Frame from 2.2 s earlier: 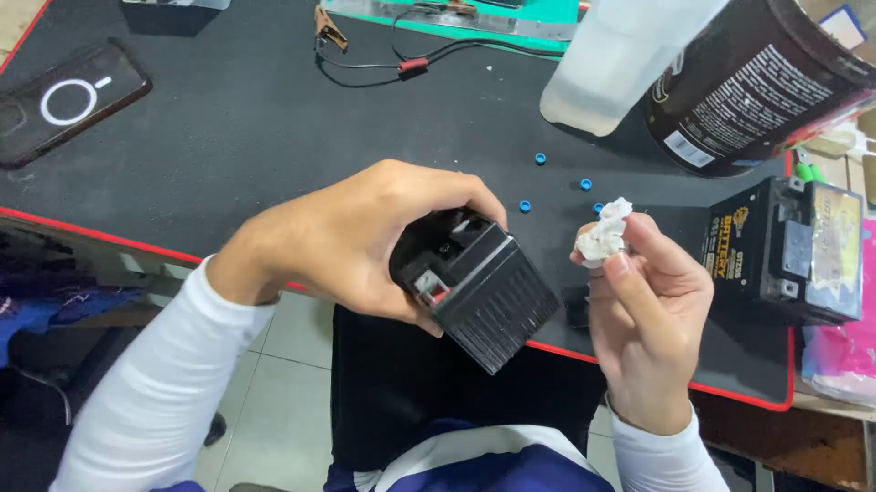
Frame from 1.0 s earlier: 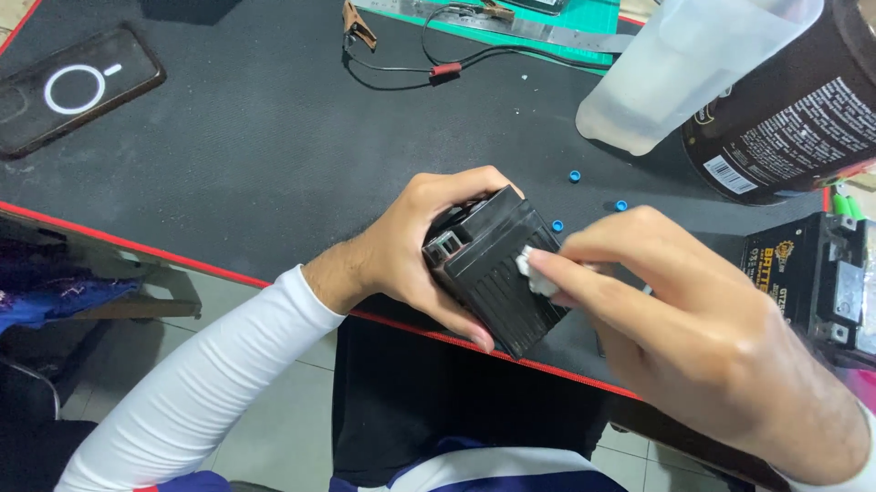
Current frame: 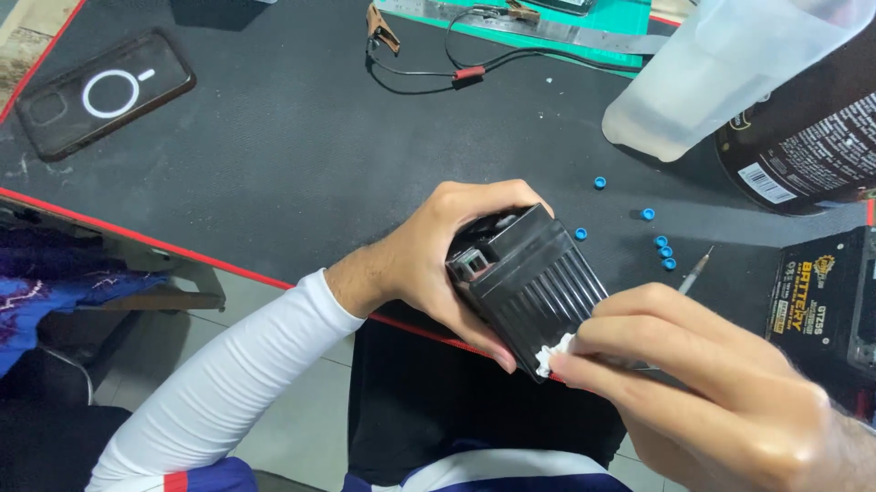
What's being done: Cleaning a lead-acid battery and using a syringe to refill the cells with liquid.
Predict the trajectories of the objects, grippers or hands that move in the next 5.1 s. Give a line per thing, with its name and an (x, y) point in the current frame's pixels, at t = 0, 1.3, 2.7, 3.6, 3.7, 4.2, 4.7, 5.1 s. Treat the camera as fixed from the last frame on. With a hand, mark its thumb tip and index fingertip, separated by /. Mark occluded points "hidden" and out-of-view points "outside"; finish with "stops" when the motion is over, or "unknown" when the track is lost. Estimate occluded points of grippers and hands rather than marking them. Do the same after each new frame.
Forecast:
crumpled white tissue: (553, 357) (535, 338) (514, 274) (547, 325) (574, 363) (553, 276) (588, 265) (627, 316)
right hand: (615, 375)/(563, 356) (589, 397)/(544, 348) (572, 278)/(518, 282) (600, 377)/(555, 341) (628, 423)/(583, 372) (609, 284)/(556, 280) (645, 267)/(592, 275) (706, 316)/(629, 334)

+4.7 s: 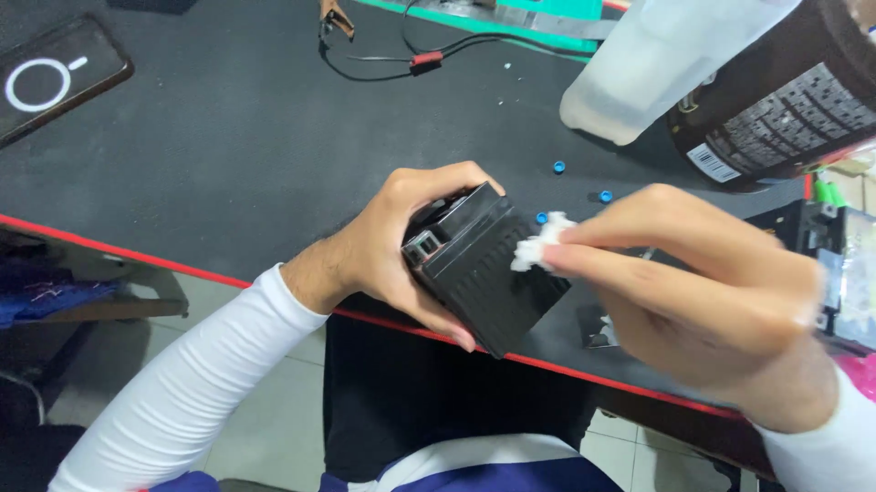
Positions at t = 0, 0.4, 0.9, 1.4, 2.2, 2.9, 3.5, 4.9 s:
crumpled white tissue: (541, 243) (581, 292) (567, 286) hidden hidden hidden (513, 231) (475, 225)
right hand: (594, 242)/(545, 253) (654, 287)/(584, 309) (609, 291)/(567, 294) (548, 316)/(569, 349) (550, 303)/(567, 308) (571, 280)/(569, 296) (550, 211)/(529, 229) (515, 212)/(494, 209)

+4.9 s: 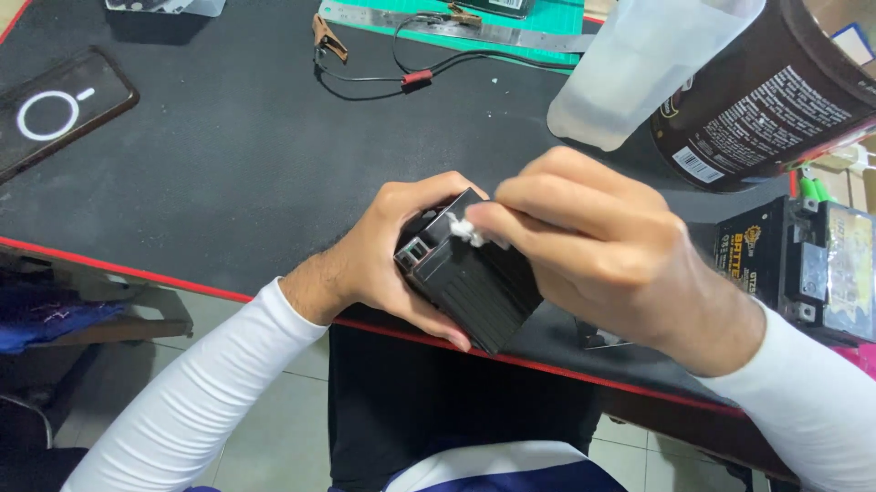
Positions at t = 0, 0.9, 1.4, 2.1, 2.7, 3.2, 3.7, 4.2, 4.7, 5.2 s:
black ribbed lead-acid battery with open cells: (469, 273) (464, 273) (466, 275) (467, 273) (476, 272) (466, 268) (465, 279) (480, 270) (473, 244) (474, 239)
crumpled white tissue: (467, 228) (452, 263) (478, 305) (474, 318) (493, 356) (451, 330) (453, 291) (570, 333) (518, 307) (498, 319)
left hand: (461, 352)/(484, 224) (462, 351)/(478, 226) (463, 357)/(480, 230) (464, 350)/(483, 225) (469, 356)/(480, 233) (467, 347)/(476, 235) (469, 366)/(484, 236) (468, 358)/(475, 228) (474, 311)/(454, 212) (477, 297)/(459, 210)
right hand: (504, 215)/(484, 213) (492, 266)/(471, 248) (521, 307)/(495, 285) (512, 303)/(490, 300) (530, 360)/(514, 337) (466, 339)/(504, 335) (476, 276)/(465, 281) (604, 323)/(586, 322) (515, 299)/(512, 319) (504, 309)/(508, 317)

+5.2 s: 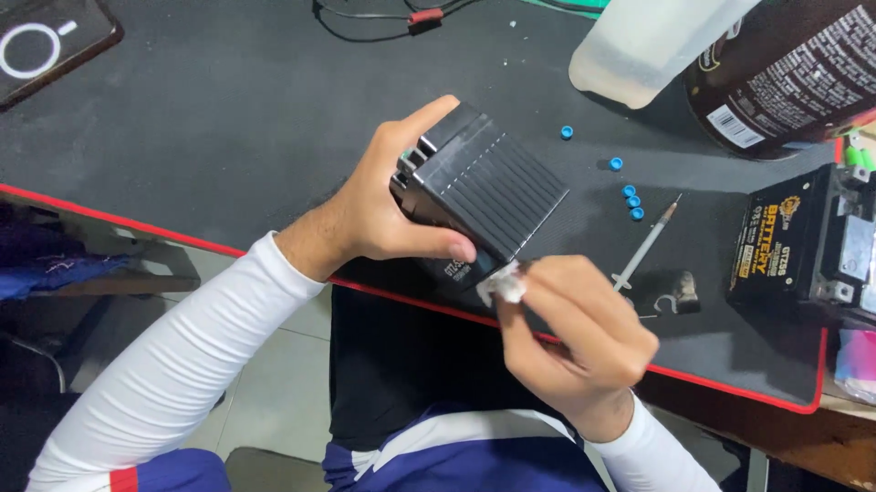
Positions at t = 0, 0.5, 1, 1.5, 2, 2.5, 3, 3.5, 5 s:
black ribbed lead-acid battery with open cells: (480, 195) (479, 195) (480, 199) (482, 196) (480, 200) (461, 265) (444, 247) (448, 259) (504, 279)
crumpled white tissue: (502, 286) (485, 291) (483, 288) (486, 286) (533, 264) (573, 284) (518, 324) (463, 290) (604, 255)
left hand: (480, 259)/(466, 162) (483, 246)/(468, 161) (483, 250)/(467, 162) (485, 249)/(468, 161) (491, 237)/(476, 158) (397, 201)/(483, 194) (356, 183)/(445, 177) (392, 201)/(485, 192) (565, 344)/(475, 227)
right hand: (510, 275)/(513, 283) (498, 287)/(503, 294) (499, 275)/(491, 282) (499, 282)/(500, 290) (543, 264)/(542, 263) (574, 280)/(587, 270) (543, 317)/(536, 317) (490, 270)/(481, 278) (627, 281)/(652, 255)

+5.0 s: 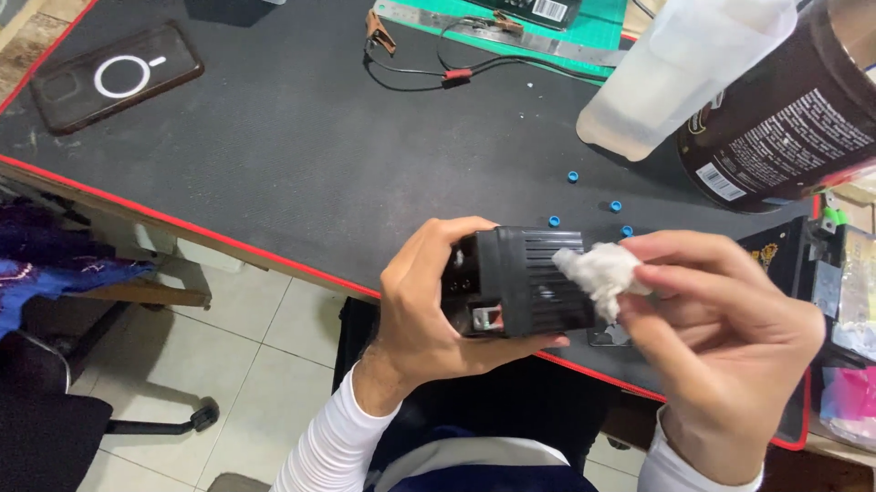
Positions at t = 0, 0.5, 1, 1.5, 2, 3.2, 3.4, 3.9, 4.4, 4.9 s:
black ribbed lead-acid battery with open cells: (517, 282) (512, 271) (516, 274) (556, 300) (536, 292) (512, 255) (516, 259) (516, 262) (515, 264) (519, 249)
crumpled white tissue: (601, 273) (537, 319) (653, 280) (654, 311) (667, 278) (683, 283) (668, 288) (824, 261) (872, 70) (872, 70)
left hand: (567, 339)/(496, 238) (544, 327)/(483, 227) (542, 334)/(499, 226) (562, 318)/(545, 250) (500, 262)/(552, 243) (487, 307)/(475, 209) (493, 310)/(472, 216) (519, 320)/(483, 223) (518, 316)/(486, 221) (521, 299)/(486, 208)
right hand: (620, 296)/(640, 274) (538, 318)/(544, 307) (648, 281)/(660, 268) (656, 320)/(666, 290) (677, 297)/(684, 259) (689, 302)/(709, 289) (675, 301)/(696, 291) (855, 273)/outside outside (679, 310)/(650, 289)

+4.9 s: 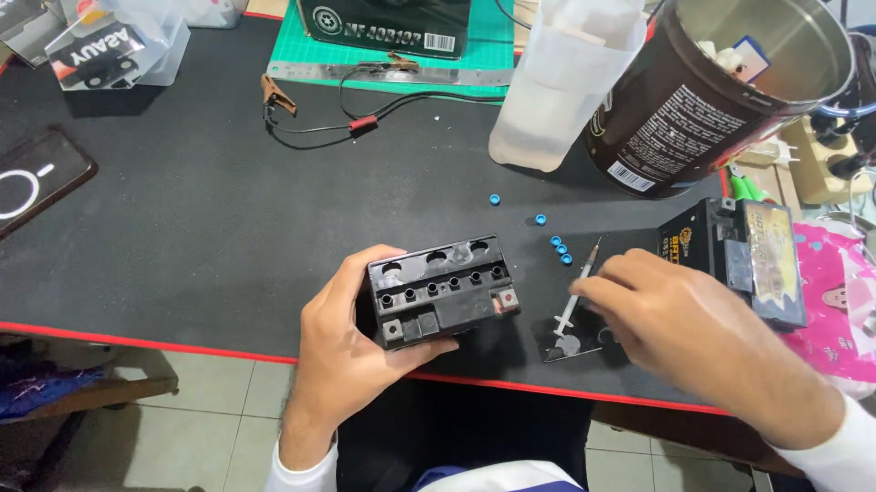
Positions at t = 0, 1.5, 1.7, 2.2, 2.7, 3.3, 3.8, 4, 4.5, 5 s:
black ribbed lead-acid battery with open cells: (443, 292) (390, 218) (390, 215) (391, 223) (416, 282) (468, 292) (490, 276) (494, 262) (520, 236) (520, 236)
small plastic syringe: (578, 288) (590, 281) (596, 276) (596, 276) (596, 276) (591, 271) (595, 244) (586, 243) (603, 240) outside
left hand: (456, 343)/(401, 261) (417, 269)/(334, 191) (418, 285)/(308, 193) (401, 279)/(326, 223) (416, 337)/(354, 268) (449, 348)/(416, 265) (462, 333)/(438, 243) (470, 318)/(436, 235) (427, 312)/(403, 168) (668, 29)/outside
right hand: (616, 310)/(585, 295) (620, 302)/(578, 281) (625, 311)/(589, 287) (751, 324)/(735, 294) (649, 321)/(635, 317) (643, 313)/(581, 288) (589, 295)/(564, 278) (588, 283)/(586, 304) (607, 285)/(585, 292) outside/(859, 63)

